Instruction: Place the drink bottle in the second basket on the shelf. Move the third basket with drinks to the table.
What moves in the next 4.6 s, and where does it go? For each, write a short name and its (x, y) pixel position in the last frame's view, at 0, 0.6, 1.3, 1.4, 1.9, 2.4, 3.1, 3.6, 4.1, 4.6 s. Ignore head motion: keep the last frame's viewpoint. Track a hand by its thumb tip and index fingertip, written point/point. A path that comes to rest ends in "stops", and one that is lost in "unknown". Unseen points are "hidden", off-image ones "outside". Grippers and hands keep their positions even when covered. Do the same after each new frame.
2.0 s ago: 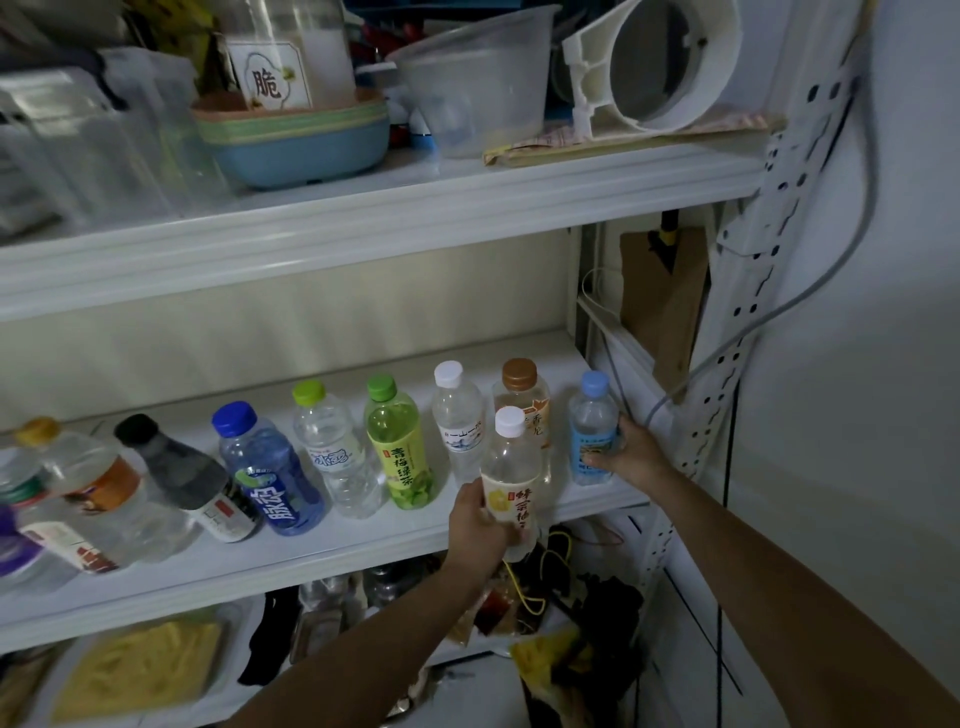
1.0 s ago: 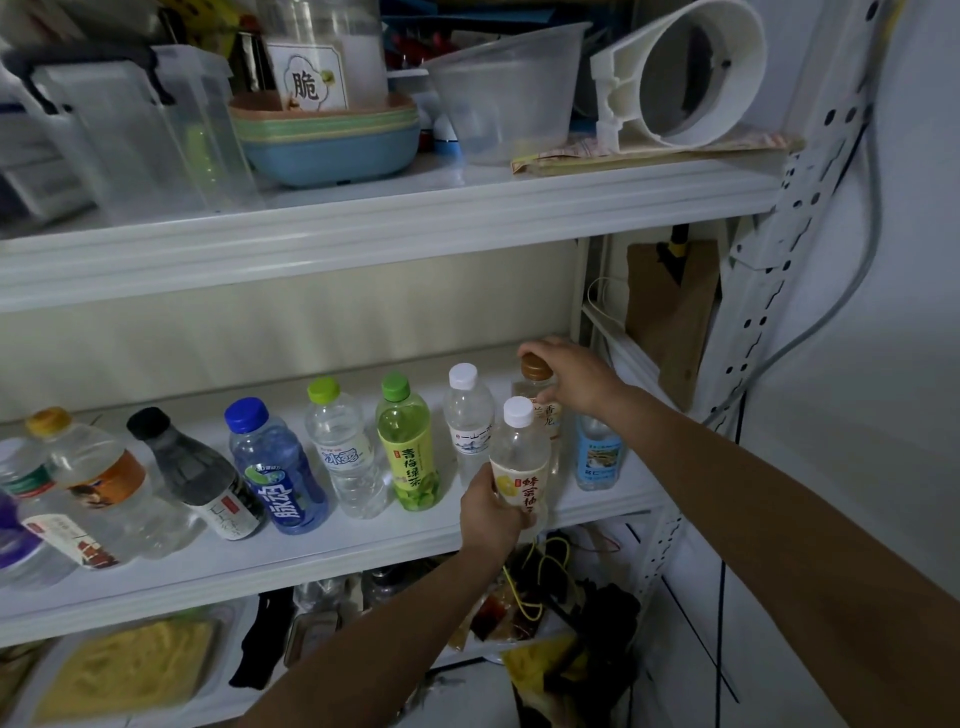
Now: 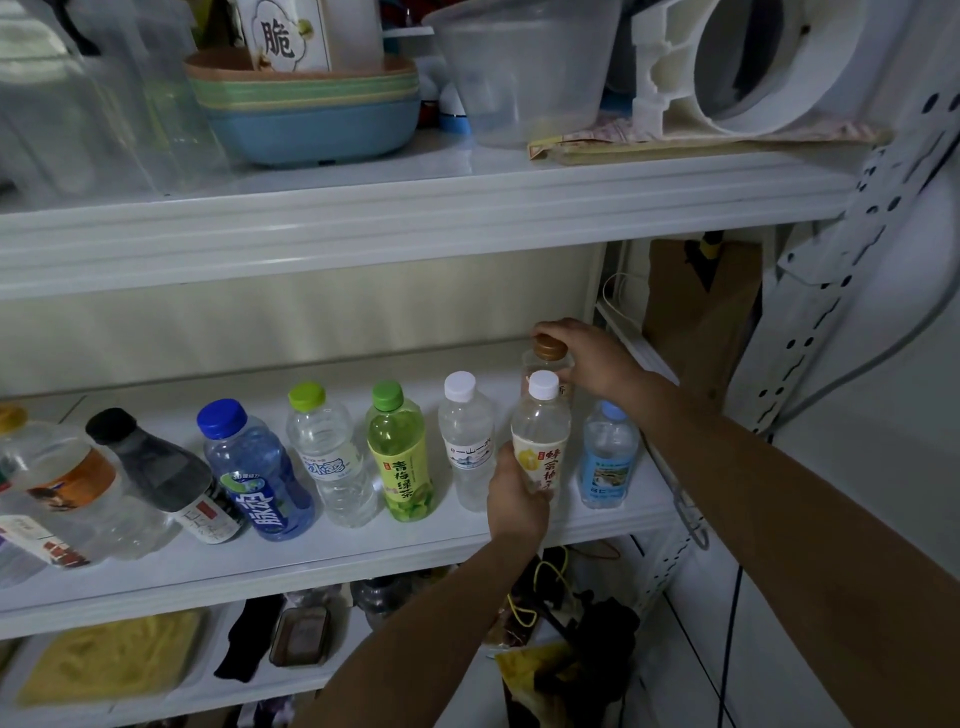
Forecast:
left hand: (548, 493)/(523, 448) (506, 467)/(490, 444) outside outside unknown
right hand: (548, 382)/(534, 336) (549, 342)/(550, 310) outside outside unknown

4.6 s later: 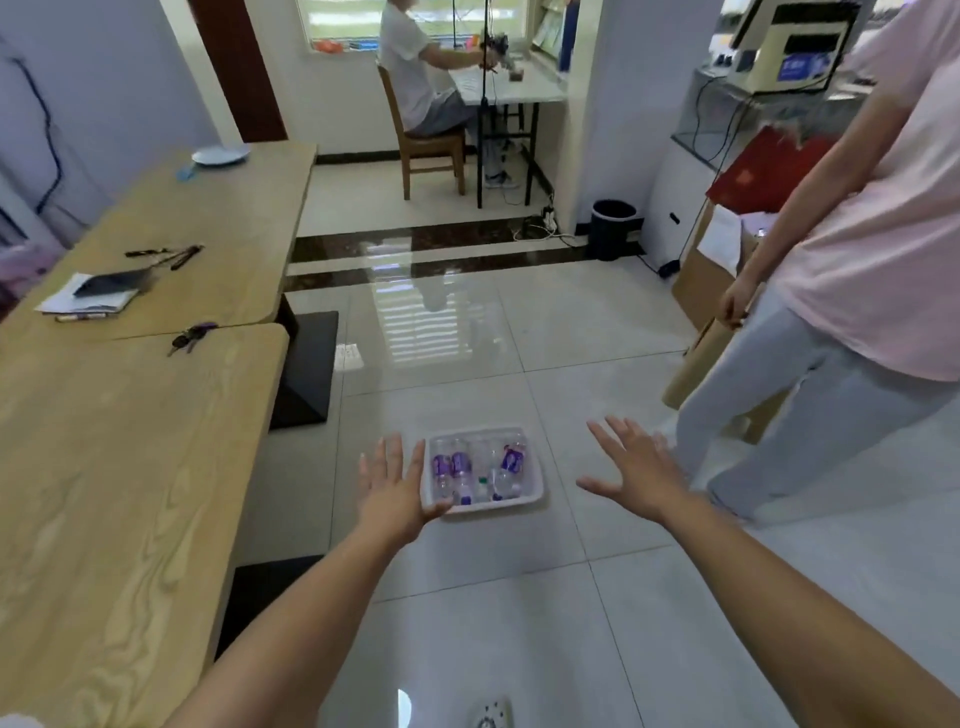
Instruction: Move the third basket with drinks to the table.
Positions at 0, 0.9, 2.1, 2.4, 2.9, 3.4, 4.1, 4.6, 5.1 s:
white plastic basket of drinks: (482, 470) (482, 470) (505, 473) (504, 474) (504, 471) (499, 393) (435, 270) (291, 373) (137, 648)
left hand: (450, 492)/(416, 430) (456, 458)/(441, 435) (469, 476)/(454, 477) (488, 452)/(485, 433) (481, 443)/(471, 426) (471, 367)/(455, 348) (348, 265)/(307, 250) (154, 424)/(66, 438) outside
right hand: (579, 474)/(593, 415) (489, 490)/(501, 471) (556, 473)/(565, 454) (531, 469)/(551, 455) (529, 458)/(553, 445) (535, 376)/(555, 363) (446, 230)/(456, 195) (281, 319)/(265, 266) (34, 542)/outside

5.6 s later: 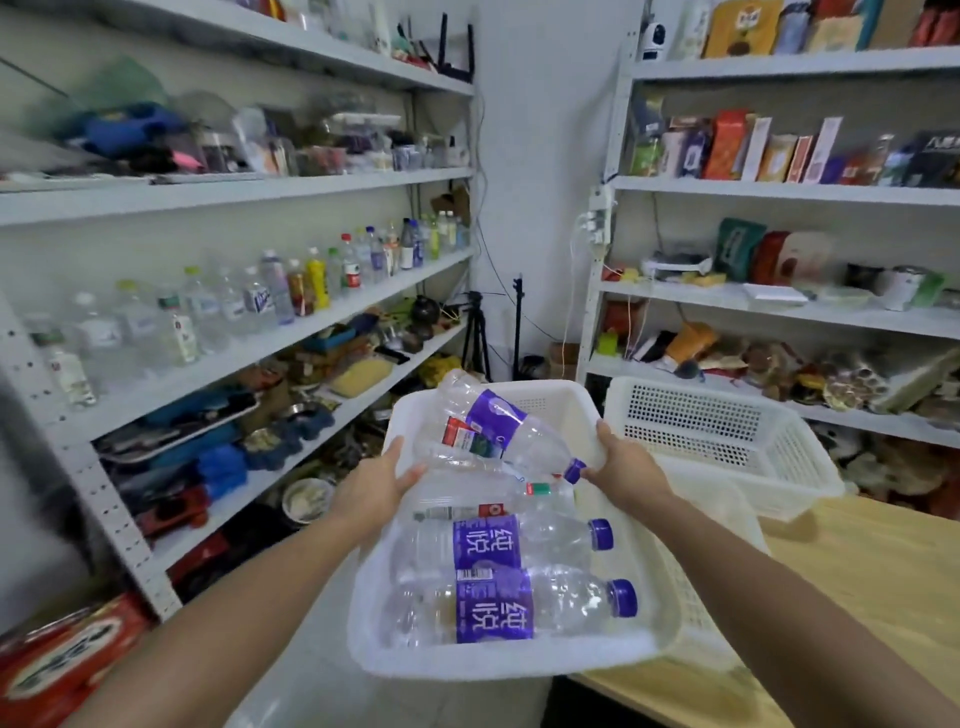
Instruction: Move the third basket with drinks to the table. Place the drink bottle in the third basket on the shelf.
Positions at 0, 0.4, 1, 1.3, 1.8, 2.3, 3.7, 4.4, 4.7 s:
white plastic basket of drinks: (507, 525) (375, 463) (404, 408) (444, 397) (477, 407) (457, 392) (491, 474) (557, 500) (555, 479)
left hand: (424, 458)/(395, 425) (316, 413)/(301, 394) (376, 365)/(373, 352) (435, 354)/(440, 340) (494, 369)/(510, 359) (492, 367)/(516, 363) (544, 438)/(573, 429) (602, 459)/(632, 448) (561, 444)/(589, 439)
right hand: (580, 464)/(602, 414) (442, 413)/(458, 380) (462, 383)/(482, 362) (494, 383)/(521, 371) (517, 412)/(546, 409) (464, 415)/(482, 421) (510, 518)/(539, 537) (586, 556)/(624, 572) (501, 539)/(529, 542)

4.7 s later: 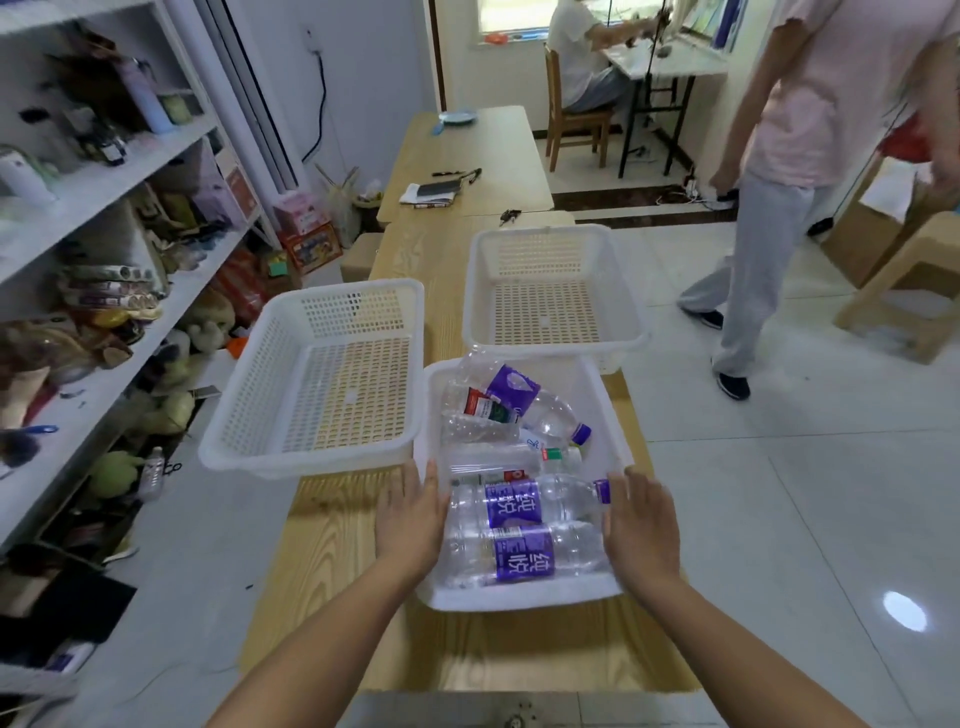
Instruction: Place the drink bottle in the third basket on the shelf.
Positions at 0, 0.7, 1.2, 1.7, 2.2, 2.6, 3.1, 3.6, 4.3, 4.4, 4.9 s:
white plastic basket of drinks: (521, 480) (490, 457) (490, 457) (490, 457) (490, 457) (490, 457) (490, 457) (490, 457) hidden hidden hidden
purple-label water bottle: (525, 501) (525, 501) (521, 501) (507, 499) (469, 494) (455, 479) (479, 569) outside hidden hidden hidden
purple-label water bottle: (534, 552) (534, 552) (551, 558) (525, 558) (513, 557) (541, 558) outside hidden hidden hidden hidden
left hand: (444, 491)/(429, 451) (486, 519)/(476, 497) (489, 526)/(481, 516) (488, 511)/(480, 486) (468, 489)/(464, 508) (386, 522)/(468, 520) (375, 641)/(474, 627) outside unknown
right hand: (613, 542)/(618, 492) (524, 515)/(572, 539) (468, 504)/(531, 570) (498, 509)/(511, 528) (470, 510)/(478, 527) (426, 588)/(482, 549) outside/(466, 673) unknown

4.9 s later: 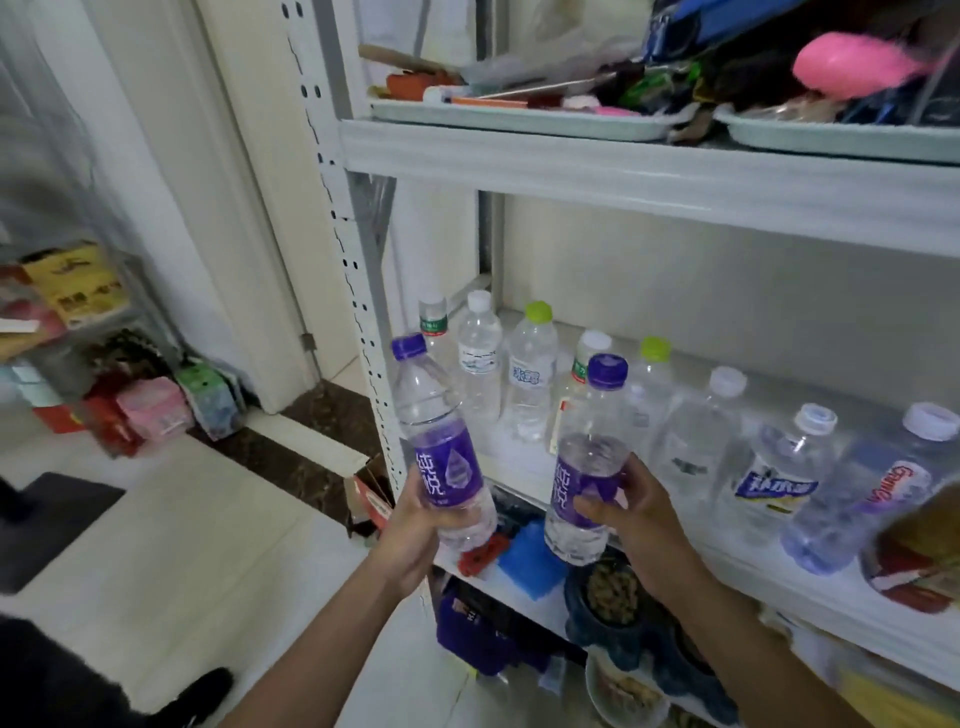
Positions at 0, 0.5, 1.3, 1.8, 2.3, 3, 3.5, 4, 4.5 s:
purple-label water bottle: (444, 450) (395, 369) (413, 362) (412, 360) (416, 357) (425, 353) stops
purple-label water bottle: (590, 462) (484, 381) (489, 386) (481, 385) (473, 378) (475, 371) stops
left hand: (488, 526)/(471, 461) (430, 425)/(412, 384) (427, 424)/(415, 376) (425, 421)/(413, 373) (426, 415)/(420, 371) (434, 411)/(428, 370) (433, 411)/(422, 373) (328, 575)/(270, 555) unknown
right hand: (567, 508)/(585, 455) (475, 426)/(497, 393) (461, 440)/(502, 416) (456, 441)/(491, 417) (450, 431)/(482, 404) (452, 424)/(486, 399) (450, 432)/(484, 400) (373, 576)/(370, 492) unknown

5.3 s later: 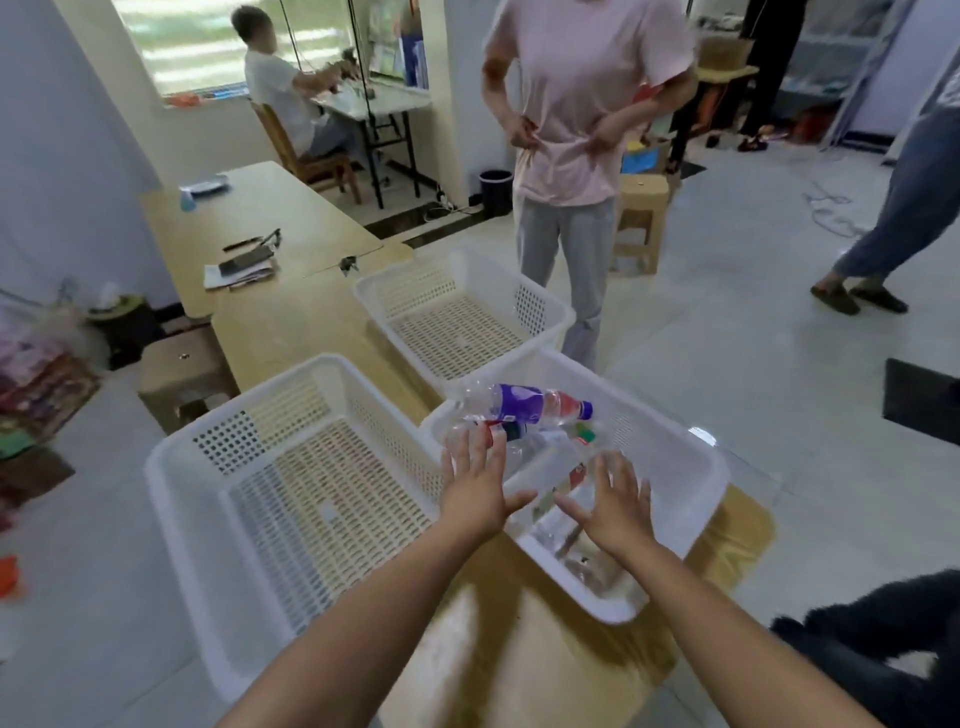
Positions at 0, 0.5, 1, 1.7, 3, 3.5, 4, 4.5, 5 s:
clear water bottle with lime cap: hidden (536, 441) (536, 441) (541, 473) (786, 599) outside hidden hidden hidden
white-capped tea bottle with green neck band: (552, 462) (552, 462) (567, 491) (582, 498) outside hidden hidden hidden hidden
left hand: (531, 483)/(497, 423) (509, 462)/(494, 440) (500, 479)/(494, 431) (551, 482)/(532, 489) (753, 695)/(802, 666) unknown
right hand: (554, 490)/(601, 444) (518, 462)/(585, 447) (559, 468)/(587, 493) (569, 500)/(568, 501) outside unknown

